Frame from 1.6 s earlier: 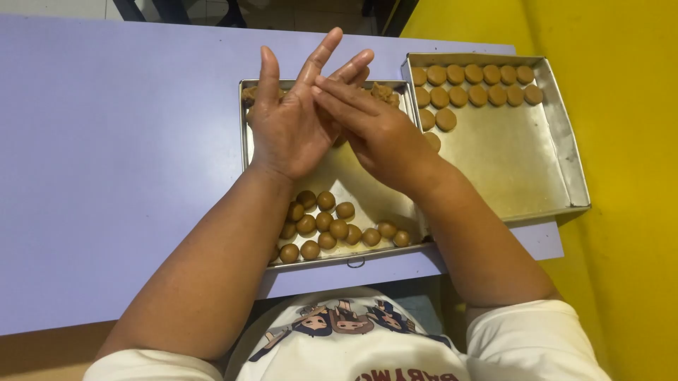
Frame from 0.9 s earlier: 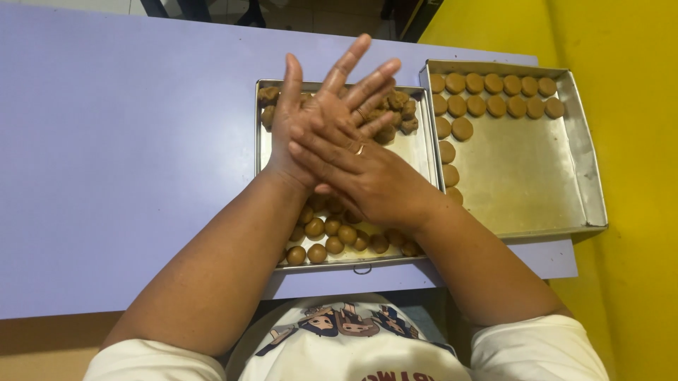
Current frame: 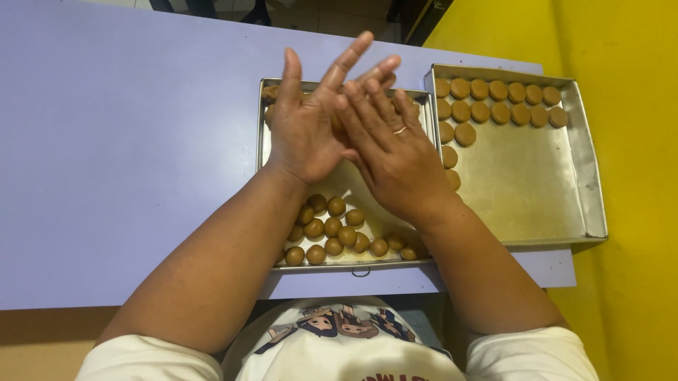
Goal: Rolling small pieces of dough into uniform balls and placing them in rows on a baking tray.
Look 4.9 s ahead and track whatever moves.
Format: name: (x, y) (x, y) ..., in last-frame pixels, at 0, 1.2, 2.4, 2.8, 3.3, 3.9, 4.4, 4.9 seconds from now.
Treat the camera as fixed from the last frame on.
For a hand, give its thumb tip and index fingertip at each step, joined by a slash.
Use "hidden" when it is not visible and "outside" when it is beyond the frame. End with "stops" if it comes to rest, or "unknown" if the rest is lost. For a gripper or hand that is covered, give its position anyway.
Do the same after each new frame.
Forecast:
brown dough piece: hidden (333, 129) (330, 124) (331, 120) (331, 120) (332, 124) (334, 128) (344, 143)
left hand: (283, 53)/(370, 37) (284, 51)/(369, 35) (282, 52)/(366, 34) (277, 52)/(363, 27) (276, 50)/(363, 29) (278, 52)/(368, 29) (277, 52)/(372, 30) (294, 61)/(381, 40)
right hand: (341, 148)/(340, 103) (336, 160)/(331, 110) (341, 155)/(328, 107) (345, 152)/(334, 106) (342, 159)/(327, 117) (341, 155)/(327, 112) (350, 152)/(340, 106) (351, 150)/(351, 134)

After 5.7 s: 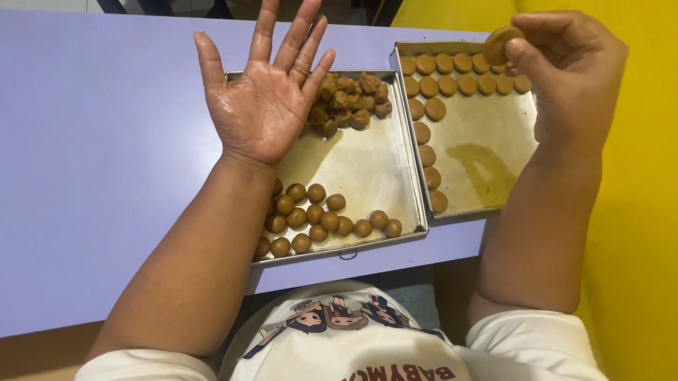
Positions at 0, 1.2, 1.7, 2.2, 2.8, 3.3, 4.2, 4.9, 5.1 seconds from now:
brown dough piece: (502, 45) (455, 108) stops
brown dough piece: (378, 219) (378, 219) (378, 219) (378, 219) (379, 219) (384, 204) hidden hidden hidden
left hand: (197, 38)/outside (216, 41)/(297, 5) (219, 38)/(294, 10) (204, 35)/outside (143, 15)/outside (181, 59)/(263, 26) (266, 54)/(350, 45) (276, 63)/(347, 56) (237, 56)/(309, 38)
right hand: (504, 43)/(516, 22) (464, 95)/(467, 97) (526, 54)/(529, 45) (383, 227)/(368, 208) (384, 225)/(368, 206) (390, 204)/(383, 194) (316, 156)/(304, 109) (302, 181)/(292, 132) (301, 205)/(282, 167)

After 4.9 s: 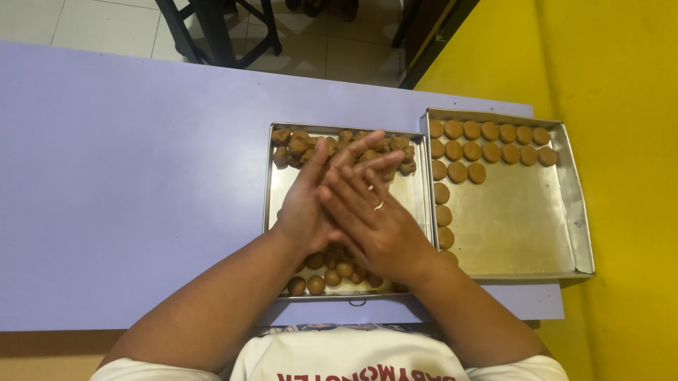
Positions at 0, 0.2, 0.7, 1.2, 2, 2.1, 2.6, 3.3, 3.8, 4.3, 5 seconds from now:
left hand: (321, 139)/(383, 136) (289, 126)/(352, 111) (322, 141)/(387, 139) (312, 136)/(375, 133) (308, 133)/(367, 128) (308, 135)/(367, 129) (311, 134)/(369, 130) (311, 134)/(370, 132) stops
right hand: (327, 231)/(325, 193) (323, 257)/(313, 225) (318, 253)/(307, 219) (327, 227)/(328, 186) (329, 233)/(320, 198) stops

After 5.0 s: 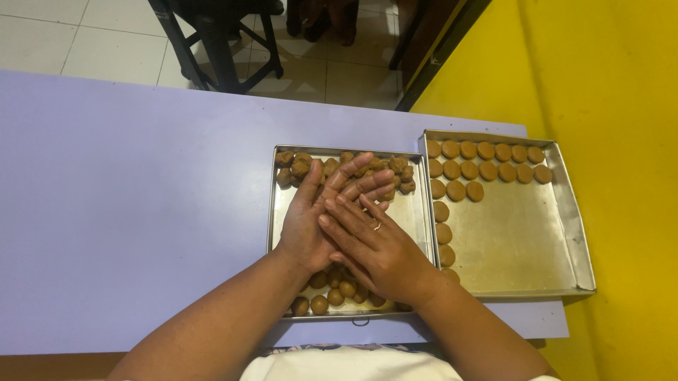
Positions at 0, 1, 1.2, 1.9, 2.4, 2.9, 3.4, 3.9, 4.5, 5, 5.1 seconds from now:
brown dough piece: hidden hidden hidden hidden hidden hidden (336, 214) (331, 216) stops
left hand: (315, 161)/(369, 160) (317, 161)/(371, 160) (316, 160)/(371, 160) (318, 162)/(372, 161) (318, 162)/(371, 162) (315, 163)/(376, 163) (304, 158)/(361, 154) (298, 156)/(367, 146) stops
right hand: (333, 254)/(322, 221) (332, 253)/(322, 220) (333, 253)/(322, 220) (333, 253)/(322, 220) (333, 254)/(322, 221) (334, 247)/(330, 211) (342, 237)/(339, 203) (332, 248)/(322, 215) (340, 256)/(328, 206) (332, 251)/(324, 209) (348, 248)/(329, 203)

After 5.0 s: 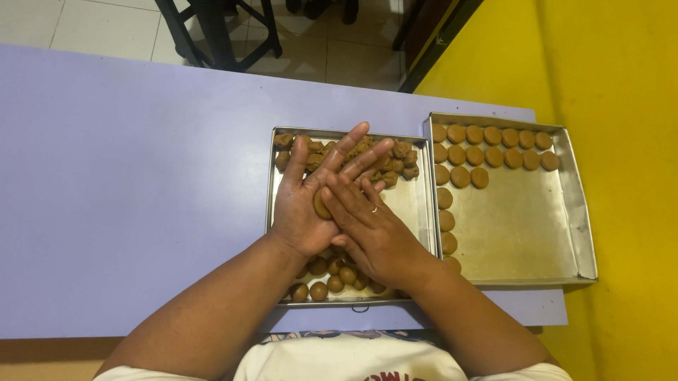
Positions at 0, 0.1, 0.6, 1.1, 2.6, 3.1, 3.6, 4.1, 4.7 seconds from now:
brown dough piece: (324, 204) (328, 203) (326, 204) (324, 205) hidden (335, 208) (340, 216) (338, 225) hidden
left hand: (300, 138)/(367, 128) (299, 137)/(367, 126) (300, 139)/(368, 128) (298, 139)/(367, 128) (303, 138)/(370, 129) (305, 141)/(378, 134) (311, 147)/(383, 139) (311, 146)/(378, 138) (310, 143)/(374, 138)
right hand: (333, 237)/(325, 194) (350, 235)/(330, 188) (338, 244)/(322, 199) (334, 233)/(326, 192) (327, 247)/(312, 212) (361, 223)/(354, 189) (352, 220)/(343, 190) (346, 228)/(347, 215) (349, 235)/(336, 221)

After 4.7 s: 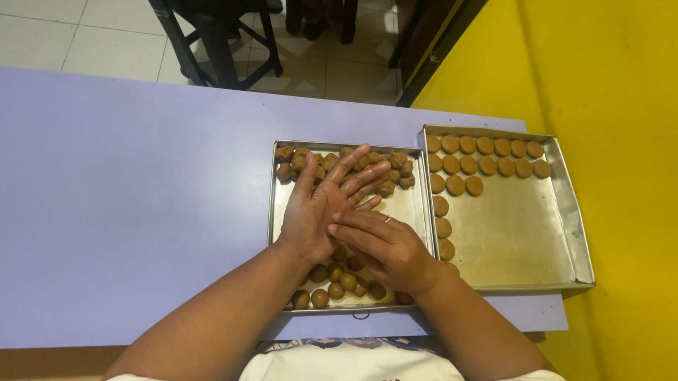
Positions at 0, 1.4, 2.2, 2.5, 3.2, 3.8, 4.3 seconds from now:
brown dough piece: hidden (376, 216) (592, 174) (555, 181) (489, 184) stops
right hand: (347, 241)/(334, 228) (380, 230)/(380, 211) (596, 180)/(611, 160) (559, 183)/(566, 167) (497, 181)/(496, 175) (393, 263)/(376, 245) (351, 273)/(346, 256)

